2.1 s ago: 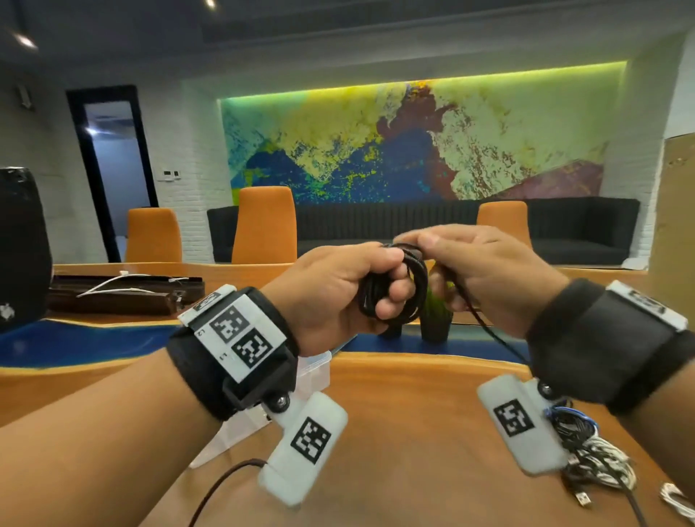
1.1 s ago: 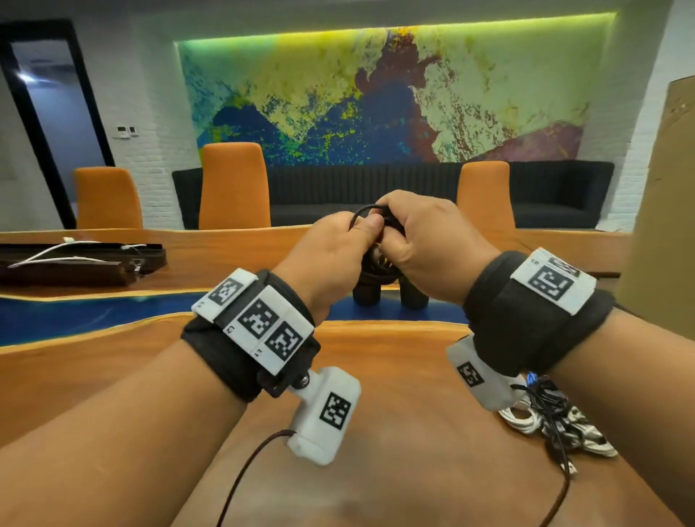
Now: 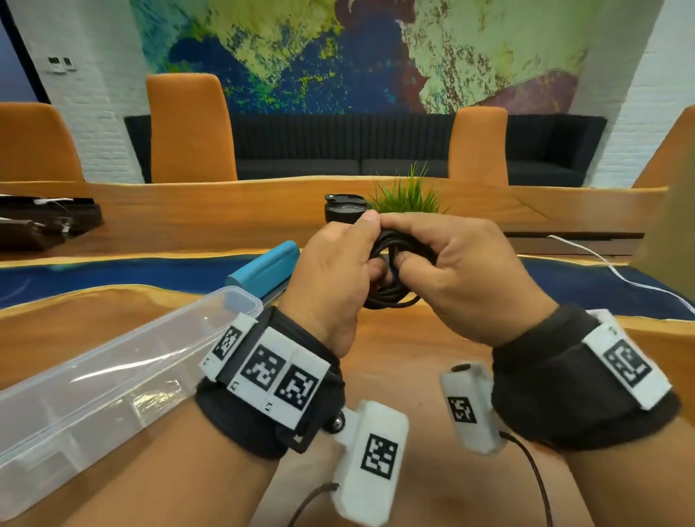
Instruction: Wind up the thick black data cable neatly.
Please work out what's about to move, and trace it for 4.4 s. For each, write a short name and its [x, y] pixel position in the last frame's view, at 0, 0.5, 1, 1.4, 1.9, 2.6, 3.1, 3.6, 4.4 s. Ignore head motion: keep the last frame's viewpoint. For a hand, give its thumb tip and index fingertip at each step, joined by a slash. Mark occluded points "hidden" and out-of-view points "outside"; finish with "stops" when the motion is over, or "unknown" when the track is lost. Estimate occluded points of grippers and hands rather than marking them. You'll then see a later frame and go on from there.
thick black braided cable: [393, 269] [405, 248] [361, 226] [310, 185] [378, 217] [386, 217] hidden hidden [387, 207]
left hand: [375, 212]/[388, 235] [407, 238]/[392, 216] [345, 199]/[363, 177] [285, 164]/[307, 139] [355, 195]/[379, 170] [356, 199]/[375, 168] unknown
right hand: [397, 257]/[363, 221] [418, 222]/[394, 196] [415, 235]/[391, 196] [457, 218]/[443, 219] [468, 181]/[452, 170] [368, 260]/[361, 234] unknown

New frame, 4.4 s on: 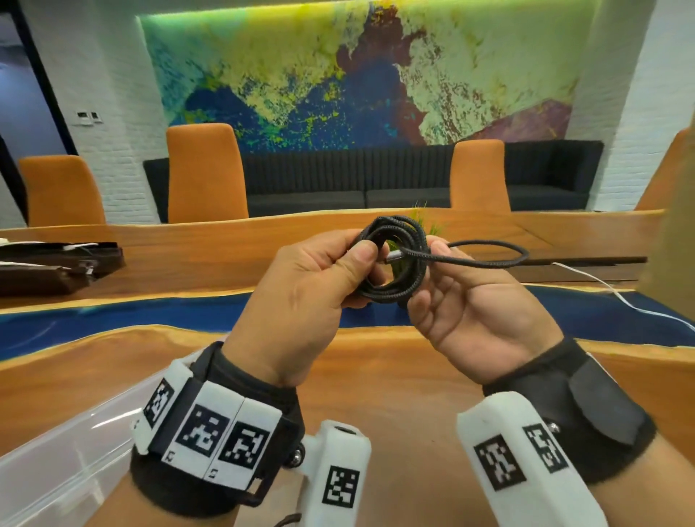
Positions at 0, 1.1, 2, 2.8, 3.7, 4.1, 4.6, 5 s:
thick black braided cable: [391, 259] [413, 268] [407, 302] [368, 265] [380, 250] [396, 266] [357, 278] [413, 331]
left hand: [367, 245]/[392, 250] [382, 253]/[399, 238] [392, 268]/[405, 290] [355, 252]/[367, 254] [372, 249]/[378, 244] [388, 268]/[393, 266] [349, 259]/[354, 265] [405, 317]/[411, 317]
right hand: [434, 249]/[422, 238] [380, 297]/[380, 279] [439, 269]/[442, 272] [396, 276]/[389, 260] [371, 285]/[362, 250] [380, 296]/[376, 290] [408, 278]/[398, 294] [424, 260]/[414, 269]

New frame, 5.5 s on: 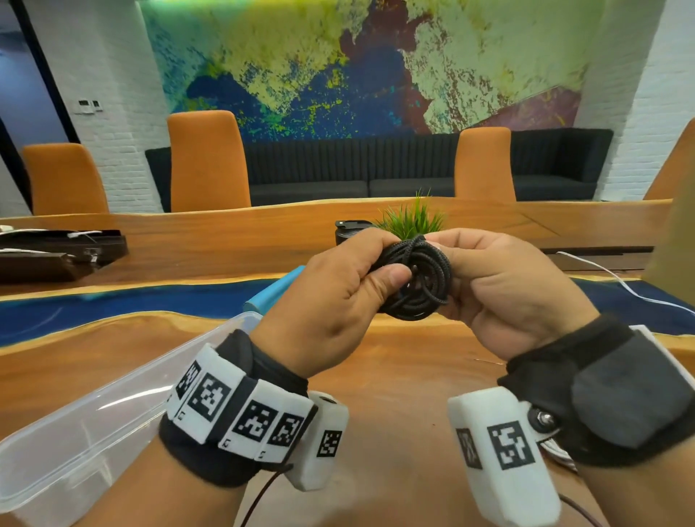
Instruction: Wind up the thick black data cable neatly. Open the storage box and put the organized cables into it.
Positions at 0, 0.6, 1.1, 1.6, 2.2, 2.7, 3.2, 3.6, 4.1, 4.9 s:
thick black braided cable: [413, 279] [416, 273] [375, 267] [413, 254] [412, 264] [408, 278] [475, 311] [520, 389] stops
clear plastic storage box: [114, 418] [114, 418] [114, 418] [114, 418] [114, 418] [114, 418] [114, 418] [114, 418] [170, 445] outside
left hand: [404, 264]/[411, 255] [403, 265]/[405, 261] [364, 252]/[380, 248] [393, 244]/[396, 232] [387, 241]/[400, 260] [391, 246]/[409, 267] [400, 278]/[406, 283] [310, 337]/[293, 341] [166, 422]/[201, 371] [297, 433]/[295, 422]
right hand: [425, 252]/[411, 254] [381, 297]/[389, 295] [448, 283]/[386, 262] [391, 252]/[383, 260] [418, 282]/[402, 262] [413, 294]/[399, 281] [474, 306]/[468, 302] [524, 375]/[535, 373] [397, 382]/[389, 349] [467, 425]/[454, 405]

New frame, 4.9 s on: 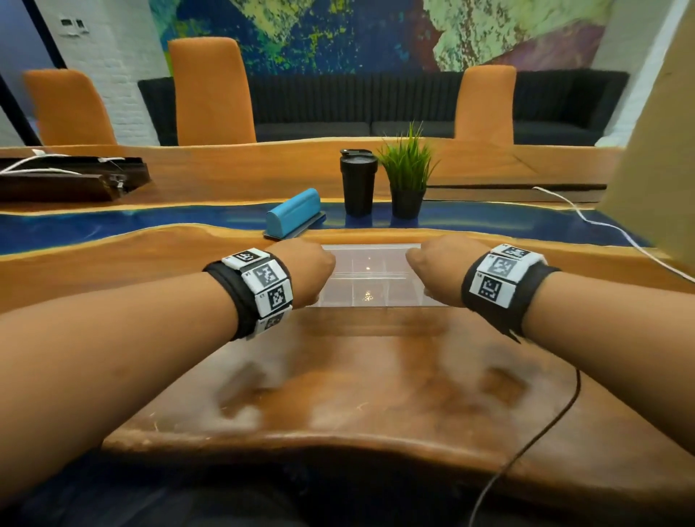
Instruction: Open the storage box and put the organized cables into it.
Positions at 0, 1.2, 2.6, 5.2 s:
clear plastic storage box: [369, 277] [362, 277] [374, 281] [357, 290]
left hand: [316, 281]/[315, 275] [312, 218]/[307, 225] [279, 244]/[291, 240] [251, 235]/[252, 228]
right hand: [428, 277]/[421, 267] [419, 268]/[413, 263] [486, 246]/[490, 246] [506, 240]/[507, 237]

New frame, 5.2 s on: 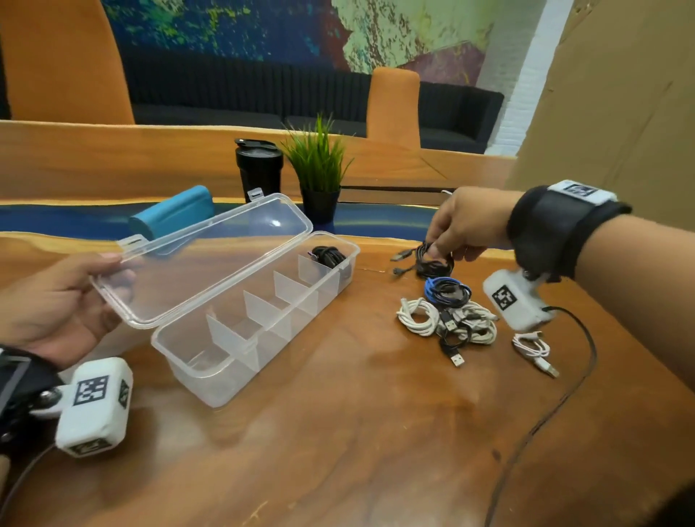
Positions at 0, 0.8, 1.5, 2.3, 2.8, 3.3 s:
thin black USB cable: [430, 259] [298, 272] stops
coiled white cable: [418, 316] [410, 318] [403, 320] [284, 287] stops
left hand: [98, 253]/[107, 241] [122, 252]/[150, 253] [119, 259]/[144, 266] [120, 255]/[140, 258] unknown
right hand: [429, 254]/[430, 250] [300, 263]/[301, 250] [403, 331]/[413, 319] [287, 274]/[297, 279] [448, 225]/[443, 229] [440, 304]/[441, 284]

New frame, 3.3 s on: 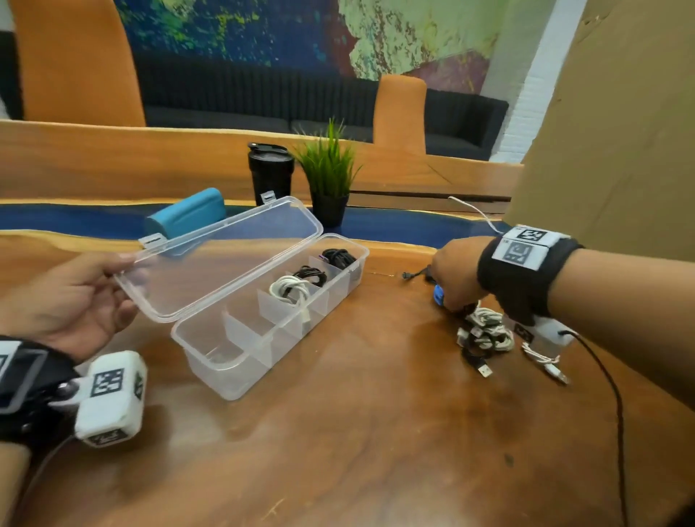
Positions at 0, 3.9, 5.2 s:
small black coiled cable: [456, 302] [252, 316] [252, 316]
black cable with protruding plug: [428, 274] [426, 282] [248, 306]
left hand: [127, 250]/[150, 252] [134, 265]/[157, 265] unknown
right hand: [443, 307]/[444, 287] [417, 290]/[425, 272] unknown

